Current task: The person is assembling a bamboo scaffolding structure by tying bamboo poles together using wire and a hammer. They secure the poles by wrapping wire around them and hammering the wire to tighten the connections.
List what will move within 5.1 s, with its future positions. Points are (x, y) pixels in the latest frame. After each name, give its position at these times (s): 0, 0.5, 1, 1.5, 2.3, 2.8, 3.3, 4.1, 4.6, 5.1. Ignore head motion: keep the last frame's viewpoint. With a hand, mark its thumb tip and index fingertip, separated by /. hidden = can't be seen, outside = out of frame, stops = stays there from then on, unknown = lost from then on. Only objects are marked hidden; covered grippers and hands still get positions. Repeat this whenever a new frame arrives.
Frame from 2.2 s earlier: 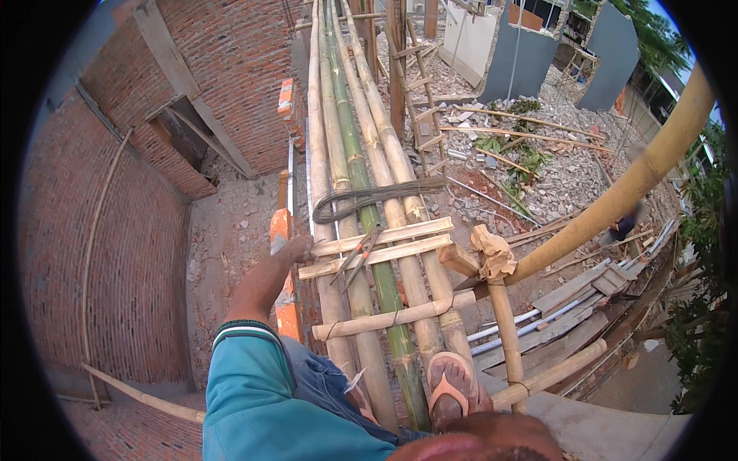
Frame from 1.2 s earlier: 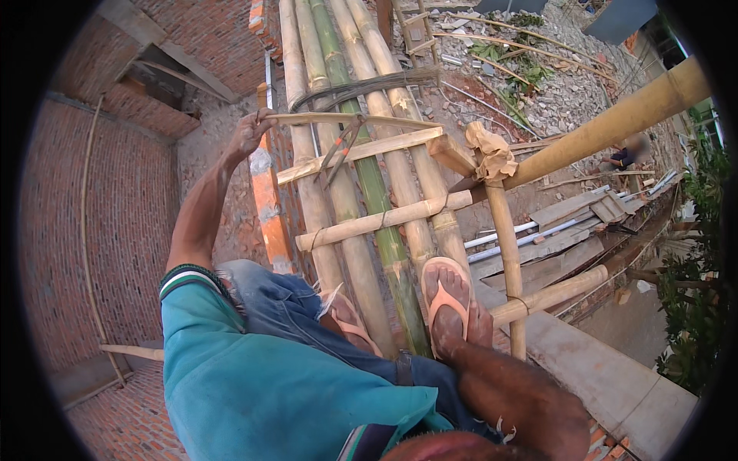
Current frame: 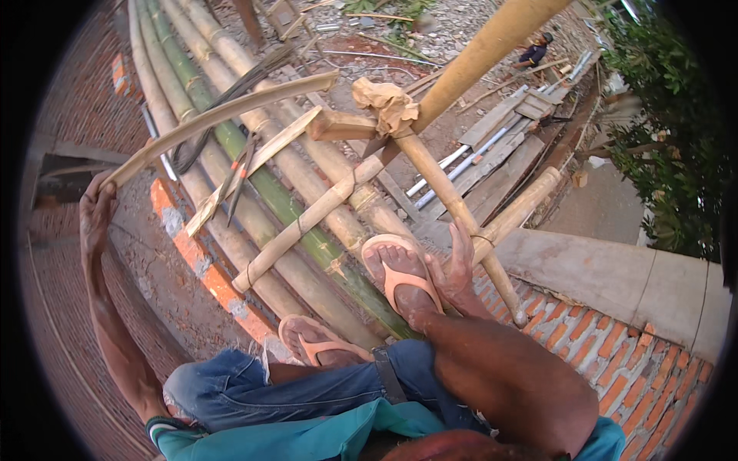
split bamboo strip: (219, 113) (302, 217) (520, 193) (469, 175) hidden hidden hidden hidden hidden hidden
length of tie wire: hidden (141, 191) hidden hidden hidden (206, 212) (290, 217) (402, 209) (456, 267) hidden
left hand: (111, 182)/(116, 174) (178, 200)/(187, 188) (114, 155)/(128, 148) (110, 187)/(117, 178) (151, 136)/(174, 120) (58, 171)/(58, 178) (84, 161)/(83, 168) (265, 229)/(260, 222) (244, 256)/(242, 236) (267, 251)/(279, 232)
right hand: (428, 256)/(453, 225) (414, 244)/(420, 225) (520, 217)/(512, 217) (507, 162)/(492, 165) (293, 274)/(274, 224) (342, 240)/(324, 237) (416, 249)/(408, 238) (420, 232)/(417, 233) (461, 318)/(475, 310) (457, 338)/(474, 323)

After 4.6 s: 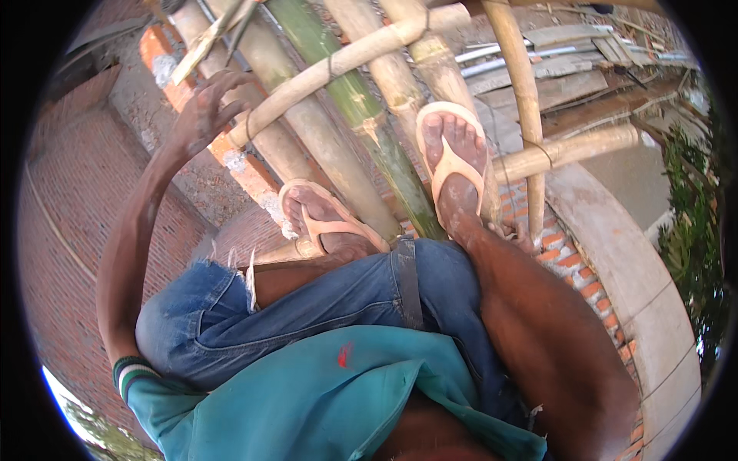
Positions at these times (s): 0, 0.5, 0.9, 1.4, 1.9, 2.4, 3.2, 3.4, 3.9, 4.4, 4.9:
length of tie wire: (503, 167) hidden hidden hidden (494, 171) hidden hidden hidden (538, 180) (500, 195) (489, 184)
left hand: (244, 102)/(246, 77) (278, 96)/(299, 72) (278, 86)/(282, 69) (317, 83)/(335, 66) (354, 59)/(386, 52) (341, 72)/(376, 52) (396, 156)/(443, 119) (407, 174)/(464, 137) (367, 184)/(414, 131) (371, 183)/(363, 163) (408, 161)/(388, 154)
right hand: (489, 227)/(504, 222) (476, 245)/(496, 234) (475, 245)/(495, 233) (489, 234)/(503, 223) (496, 234)/(502, 226) (499, 200)/(505, 190) (532, 218)/(534, 201) (557, 221)/(558, 206) (580, 220)/(587, 209) (559, 237)/(558, 225) (531, 215)/(533, 196)

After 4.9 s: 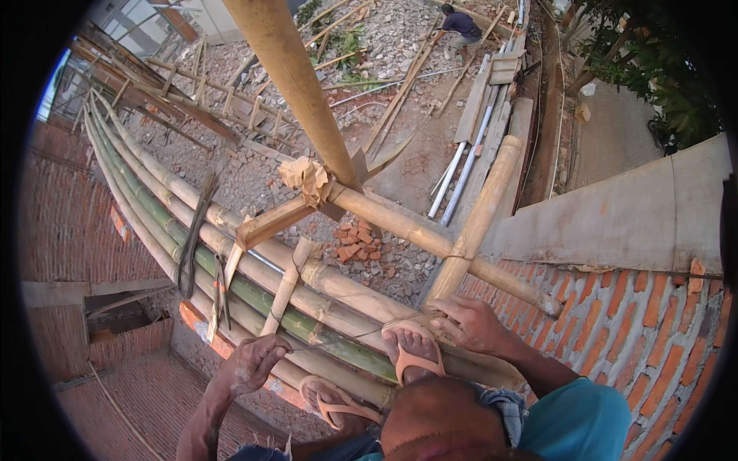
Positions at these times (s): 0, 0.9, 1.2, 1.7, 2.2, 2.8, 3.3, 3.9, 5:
length of tie wire: (360, 334) (318, 315) (291, 283) (291, 298) (268, 300) (274, 340) (292, 367) (296, 352) (305, 350)
left hand: (286, 351)/(286, 351) (231, 303)/(244, 312) (201, 283)/(210, 258) (197, 286)/(207, 275) (163, 277)/(168, 257) (185, 323)/(194, 313) (237, 381)/(238, 376) (234, 370)/(231, 358) (255, 373)/(261, 361)
right hand: (438, 322)/(432, 308) (407, 319)/(403, 304) (407, 302)/(402, 292) (388, 315)/(381, 306) (351, 328)/(345, 312) (347, 348)/(350, 348) (344, 357)/(334, 351) (343, 342)/(341, 342) (366, 312)/(382, 316)

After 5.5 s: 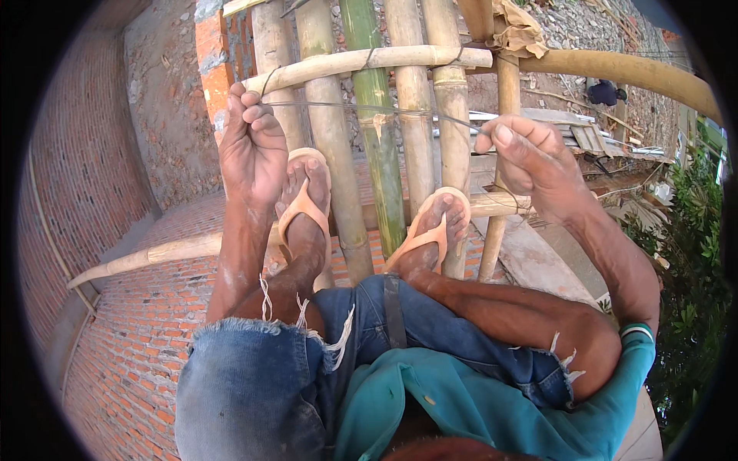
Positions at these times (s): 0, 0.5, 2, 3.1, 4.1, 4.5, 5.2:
length of tie wire: (375, 108) (396, 111) (423, 143) (428, 146) (447, 125) (442, 119) (464, 139)
left hand: (225, 103)/(239, 85) (274, 88)/(291, 83) (334, 80)/(348, 77) (335, 62)/(354, 62) (362, 65)/(392, 68) (454, 127)/(473, 153) (402, 98)/(402, 94)
right hand: (492, 141)/(474, 163) (492, 134)/(478, 150) (484, 201)/(471, 198) (485, 211)/(471, 196) (503, 205)/(492, 201) (470, 231)/(463, 223) (523, 211)/(515, 189)

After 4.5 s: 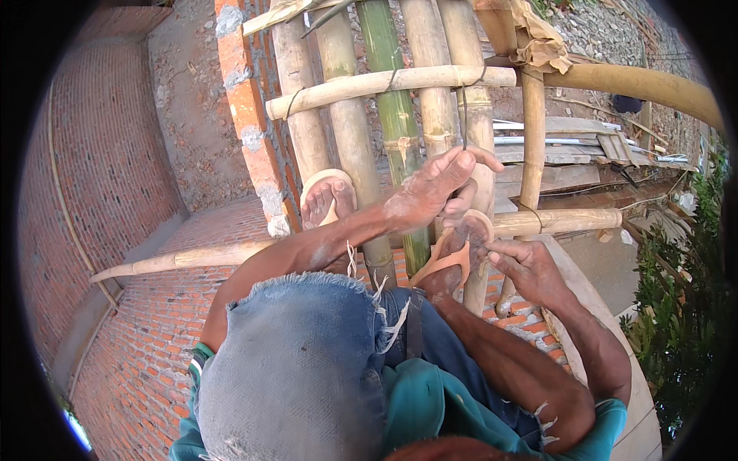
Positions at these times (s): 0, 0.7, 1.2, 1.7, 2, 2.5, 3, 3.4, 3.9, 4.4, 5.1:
length of tie wire: (466, 144) (488, 162) (481, 198) hidden hidden hidden (461, 100) (456, 118) (457, 104) (460, 135) (456, 132)
left hand: (476, 158)/(495, 180) (426, 121)/(427, 115) (399, 90)/(403, 86) (377, 61)/(373, 52) (384, 38)/(378, 17) (407, 40)/(402, 35) (438, 73)/(438, 67) (437, 79)/(444, 73) (446, 81)/(451, 71) (441, 96)/(439, 81) (450, 89)/(442, 68)
right hand: (491, 257)/(485, 248) (544, 237)/(538, 214) (504, 207)/(499, 201) (470, 134)/(476, 131) (470, 139)/(475, 135) (474, 134)/(477, 132) (464, 96)/(461, 103) (457, 107)/(460, 109) (458, 107)/(462, 110) (465, 90)/(468, 87) (453, 85)/(463, 91)

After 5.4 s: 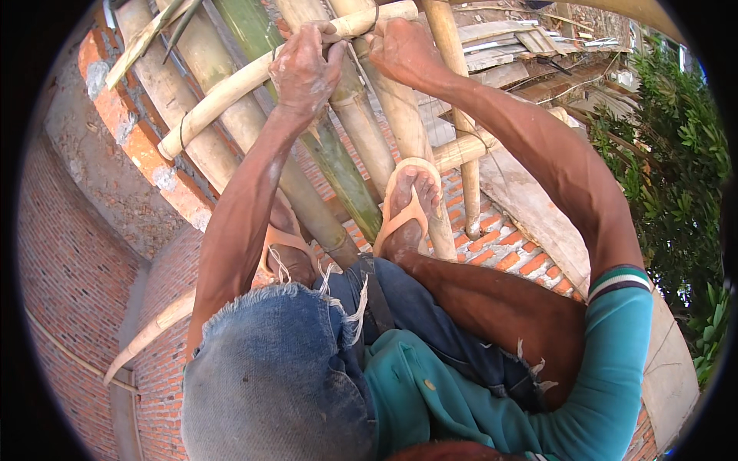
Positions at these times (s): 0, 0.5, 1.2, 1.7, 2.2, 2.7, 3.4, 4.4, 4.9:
length of tie wire: (360, 71) (452, 124) (419, 101) (429, 117) (480, 142) (410, 89) (323, 42) (336, 40) (336, 39)
metal pincers with orange bands: (181, 23) (181, 23) (181, 23) (181, 23) (183, 6) outside (576, 83) (399, 65) (400, 82)
left hand: (344, 42)/(329, 30) (334, 43)/(330, 34) (341, 46)/(336, 40) outside (184, 12)/(170, 8) (191, 21)/(253, 5) (401, 52)/(387, 52) (365, 51)/(378, 64) (366, 34)/(391, 45)
right hand: (372, 48)/(380, 46) (339, 55)/(340, 61) (469, 173)/(451, 183) (515, 212)/(496, 212) (514, 228)/(517, 194) (501, 247)/(525, 135) (551, 42)/(500, 29) (420, 91)/(413, 69) (392, 90)/(403, 98)

